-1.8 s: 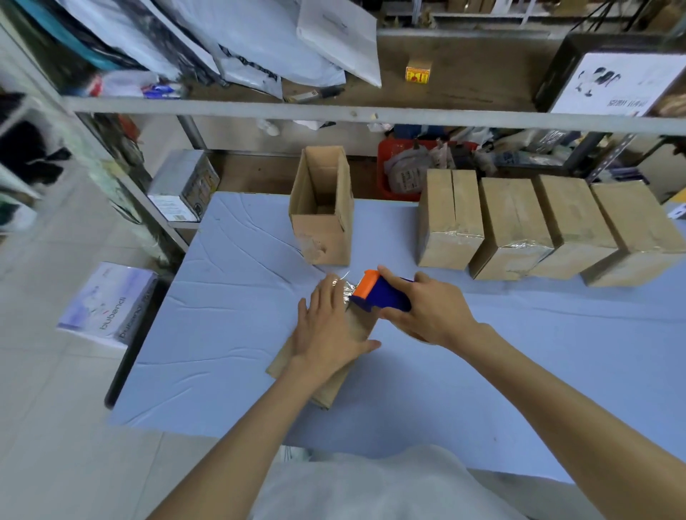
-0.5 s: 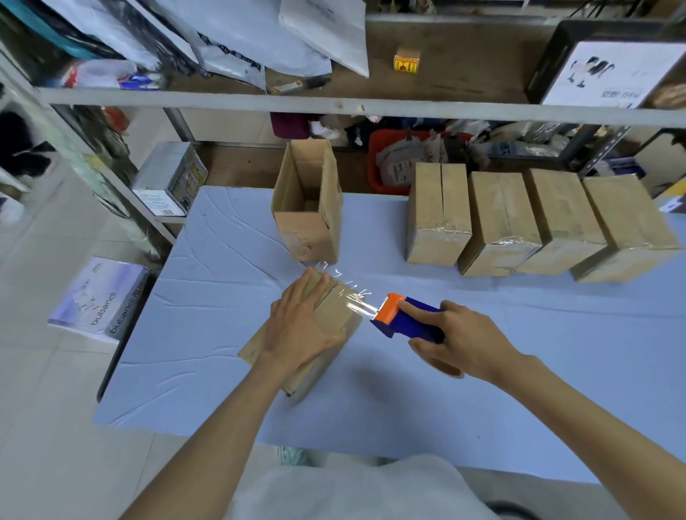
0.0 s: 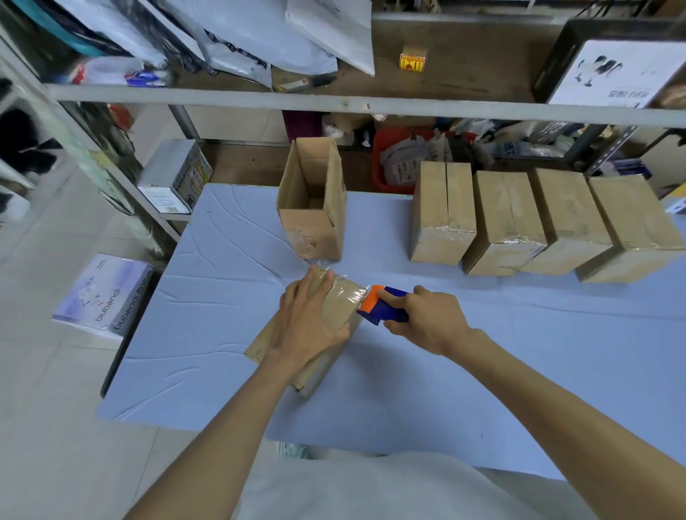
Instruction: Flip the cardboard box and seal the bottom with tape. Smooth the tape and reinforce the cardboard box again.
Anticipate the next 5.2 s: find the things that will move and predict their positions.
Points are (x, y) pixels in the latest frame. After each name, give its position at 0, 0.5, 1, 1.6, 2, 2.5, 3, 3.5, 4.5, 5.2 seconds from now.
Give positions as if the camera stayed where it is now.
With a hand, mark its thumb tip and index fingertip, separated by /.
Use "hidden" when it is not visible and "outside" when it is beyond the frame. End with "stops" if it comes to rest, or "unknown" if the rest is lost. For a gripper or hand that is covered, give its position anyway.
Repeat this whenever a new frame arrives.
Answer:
taped cardboard box: (309, 332) (309, 331) (308, 332) (328, 338) (345, 307) (352, 308) (355, 309) (356, 313) (360, 308) (361, 303)
orange and blue tape dispenser: (387, 306) (424, 286) (419, 320) (389, 330) stops
left hand: (348, 325)/(330, 274) (350, 314)/(326, 275) (348, 312)/(318, 268) (333, 290)/(313, 276) (340, 289)/(311, 273) (337, 276)/(320, 266) (339, 278)/(333, 279) (337, 284)/(333, 288) (343, 265)/(346, 262) (347, 251)/(342, 242)
right hand: (386, 313)/(378, 279) (432, 330)/(401, 280) (426, 347)/(438, 298) (364, 295)/(394, 275) (376, 293)/(397, 286) (392, 280)/(402, 279) (392, 285)/(397, 282) (387, 286)/(396, 292) (400, 280)/(401, 262) (370, 301)/(392, 296)

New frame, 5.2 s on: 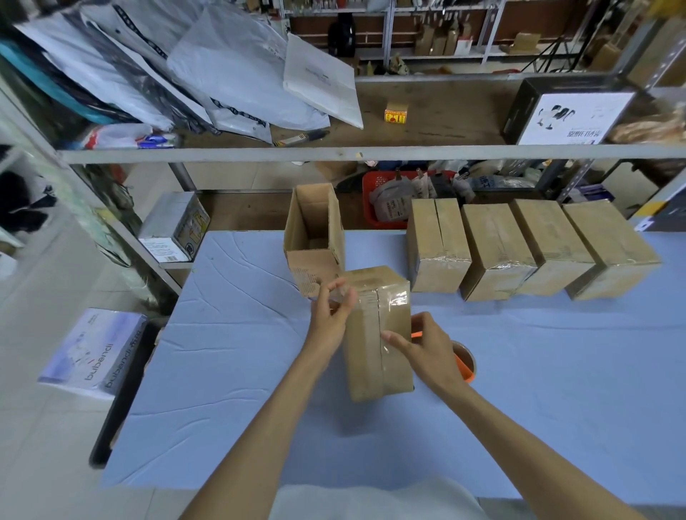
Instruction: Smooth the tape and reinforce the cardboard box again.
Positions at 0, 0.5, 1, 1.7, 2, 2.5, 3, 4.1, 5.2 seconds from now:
taped cardboard box: (377, 333) (380, 330) (354, 347) (338, 347) (332, 343) stops
orange and blue tape dispenser: (452, 360) (452, 360) (452, 360) (424, 326) (424, 329) (411, 282) (414, 305) (575, 313) (522, 355)
left hand: (358, 285)/(351, 277) (362, 313)/(364, 291) (341, 354)/(317, 324) (331, 356)/(302, 327) (323, 352)/(296, 323) (364, 315)/(382, 279) (365, 319)/(377, 313) (386, 330)/(394, 333) (352, 354)/(359, 355)
right hand: (383, 332)/(403, 326) (376, 339)/(418, 311) (379, 346)/(372, 344) (423, 359)/(432, 351) (423, 374)/(438, 358) (418, 333)/(427, 318) (419, 345)/(418, 320) (435, 364)/(441, 324) (411, 381)/(409, 341)

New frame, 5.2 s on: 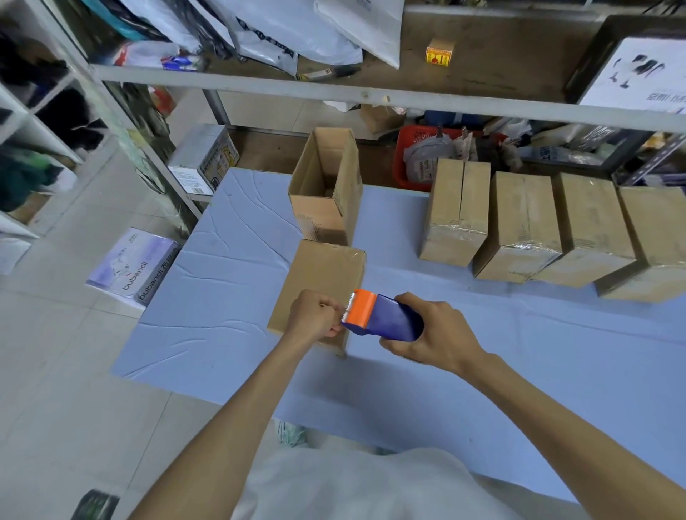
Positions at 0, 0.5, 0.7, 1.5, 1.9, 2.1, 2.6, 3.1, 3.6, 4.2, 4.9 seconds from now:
taped cardboard box: (319, 289) (319, 289) (319, 289) (320, 297) (320, 297) (321, 297) (322, 298) (328, 295) (351, 290) (333, 288) (328, 286)
orange and blue tape dispenser: (384, 316) (443, 361) (452, 369) (441, 378) (439, 376) (439, 374) (438, 375) (432, 367) (404, 339) (340, 323) (346, 326)
left hand: (335, 307)/(341, 309) (314, 323)/(317, 324) (324, 333)/(328, 334) (335, 332)/(302, 309) (333, 338)/(299, 309) (333, 336)/(299, 312) (329, 337)/(284, 299) (368, 309)/(286, 283) (343, 288)/(328, 276) (315, 283)/(311, 265) (317, 321)/(296, 269)
right hand: (382, 342)/(391, 304) (441, 380)/(446, 347) (447, 386)/(452, 351) (438, 391)/(446, 355) (437, 391)/(444, 355) (435, 389)/(443, 354) (432, 390)/(436, 353) (425, 388)/(432, 352) (418, 371)/(424, 329) (376, 356)/(383, 320) (385, 362)/(388, 324)

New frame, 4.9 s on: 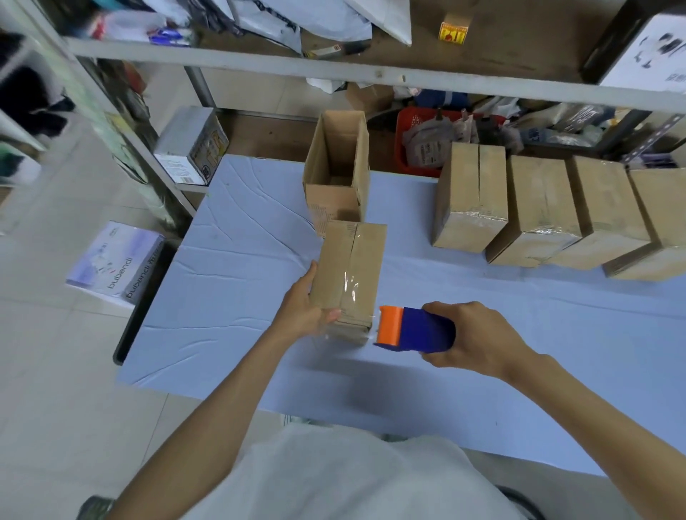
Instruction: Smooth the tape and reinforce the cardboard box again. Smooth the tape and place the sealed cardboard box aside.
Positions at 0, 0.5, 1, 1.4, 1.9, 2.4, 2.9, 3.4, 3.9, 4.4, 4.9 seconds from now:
taped cardboard box: (349, 279) (350, 279) (352, 279) (352, 279) (353, 279) (352, 277) (367, 287) (358, 294) (362, 300) (375, 292) (376, 295)
orange and blue tape dispenser: (415, 329) (421, 332) (399, 345) (436, 288) (436, 306) (445, 320) stops
left hand: (344, 317)/(314, 262) (345, 317)/(319, 263) (345, 316)/(319, 261) (344, 315)/(321, 260) (349, 310)/(318, 268) (337, 293)/(313, 268) (371, 286)/(352, 231) (360, 266)/(356, 245) (363, 288)/(340, 257) (367, 271)/(343, 253) (357, 262)/(354, 266)
right hand: (424, 356)/(422, 318) (432, 352)/(435, 322) (411, 353)/(413, 334) (445, 314)/(441, 271) (452, 337)/(449, 318) (390, 335)/(388, 310) (372, 334)/(407, 241) (404, 282)/(420, 253) (381, 290)/(415, 251) (398, 280)/(425, 269) (407, 276)/(412, 273)

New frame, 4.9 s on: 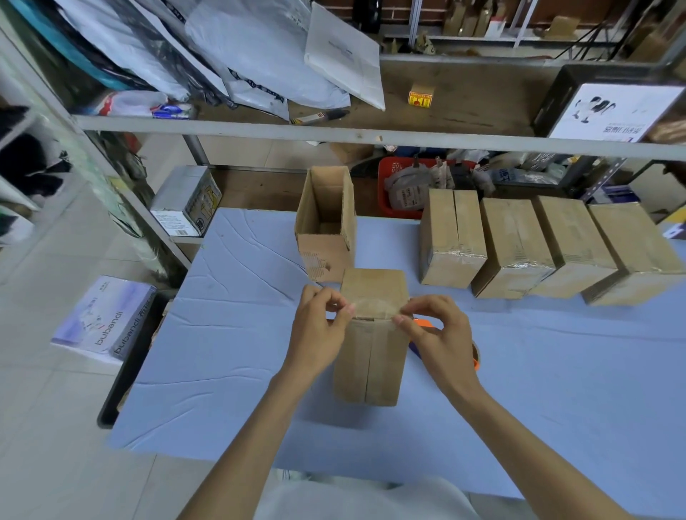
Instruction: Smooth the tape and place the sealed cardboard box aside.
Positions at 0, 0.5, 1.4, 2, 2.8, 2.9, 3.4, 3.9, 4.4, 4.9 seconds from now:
taped cardboard box: (371, 337) (376, 339) (379, 334) (375, 333) (393, 287) (404, 275) (401, 228) (392, 236) (396, 230) (397, 233)
cardboard box with loose flaps: (326, 223) (326, 223) (326, 223) (326, 223) (326, 223) (326, 223) (326, 223) (326, 223) (326, 220) (311, 227)
left hand: (351, 305)/(347, 309) (358, 315)/(344, 287) (364, 314)/(349, 294) (363, 301)/(343, 288) (395, 270)/(375, 238) (399, 263)/(375, 228) (395, 231)/(378, 199) (395, 236)/(372, 212) (355, 199)/(334, 180) (295, 232)/(297, 232)
right hand: (398, 316)/(402, 314) (403, 313)/(425, 296) (399, 315)/(403, 301) (420, 317)/(406, 311) (424, 274)/(434, 248) (423, 261)/(438, 224) (418, 226)/(432, 198) (407, 234)/(412, 215) (409, 231)/(420, 207) (388, 246)/(389, 225)

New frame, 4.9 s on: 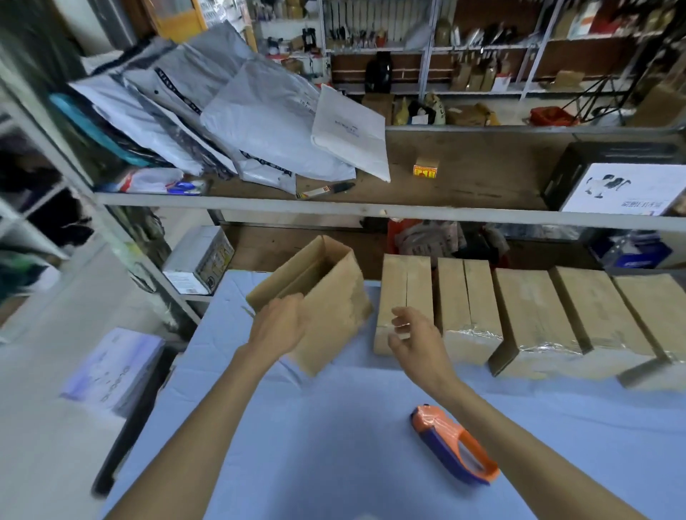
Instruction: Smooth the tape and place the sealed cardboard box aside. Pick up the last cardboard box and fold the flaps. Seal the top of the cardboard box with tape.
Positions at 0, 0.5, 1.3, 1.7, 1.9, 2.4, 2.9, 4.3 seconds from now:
orange and blue tape dispenser: (456, 444) (456, 444) (456, 444) (456, 444) (456, 444) (456, 444) (445, 437) (420, 407)
cardboard box with loose flaps: (313, 303) (317, 397) (356, 430) (355, 425) (356, 427) (354, 428) (358, 424) (415, 474)
left hand: (295, 315)/(296, 317) (267, 442)/(284, 442) (316, 428)/(317, 418) (316, 427)/(313, 414) (322, 424)/(296, 380) (323, 404)/(311, 403) (321, 394)/(308, 389) (366, 404)/(356, 400)
right hand: (392, 333)/(393, 309) (359, 406)/(372, 389) (389, 446)/(395, 434) (390, 441)/(399, 427) (390, 443)/(425, 392) (396, 432)/(405, 414) (443, 438)/(453, 427) (420, 449)/(424, 400)

